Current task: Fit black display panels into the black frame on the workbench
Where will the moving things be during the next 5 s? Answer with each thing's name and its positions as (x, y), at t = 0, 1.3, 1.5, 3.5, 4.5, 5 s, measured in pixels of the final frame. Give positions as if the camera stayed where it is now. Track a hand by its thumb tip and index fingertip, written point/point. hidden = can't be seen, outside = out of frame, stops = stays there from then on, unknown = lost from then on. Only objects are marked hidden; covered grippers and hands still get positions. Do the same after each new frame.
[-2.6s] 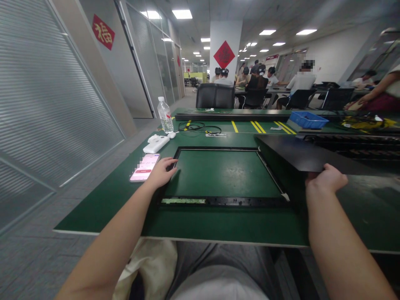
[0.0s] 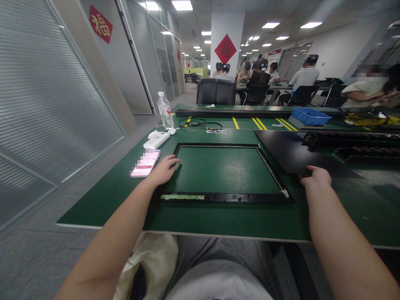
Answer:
black display panel: (298, 152) (291, 146) (282, 141) (202, 158) (209, 160) (216, 161)
right hand: (304, 167)/(314, 164) (307, 159)/(315, 158) (304, 155)/(310, 152) (262, 166)/(257, 163) (269, 164)/(270, 153) (271, 165)/(272, 155)

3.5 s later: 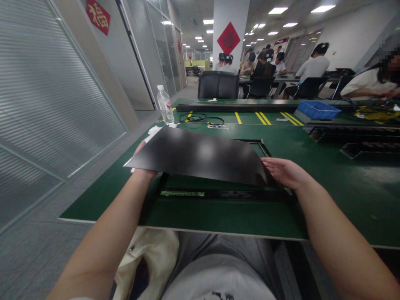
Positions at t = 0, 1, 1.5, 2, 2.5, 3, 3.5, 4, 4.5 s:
black display panel: (203, 154) (210, 156) (217, 157) (219, 157) stops
right hand: (265, 163)/(260, 159) (272, 161)/(274, 149) (274, 161)/(276, 151) (276, 161)/(277, 152) (274, 161)/(275, 154) (273, 163)/(271, 160) stops

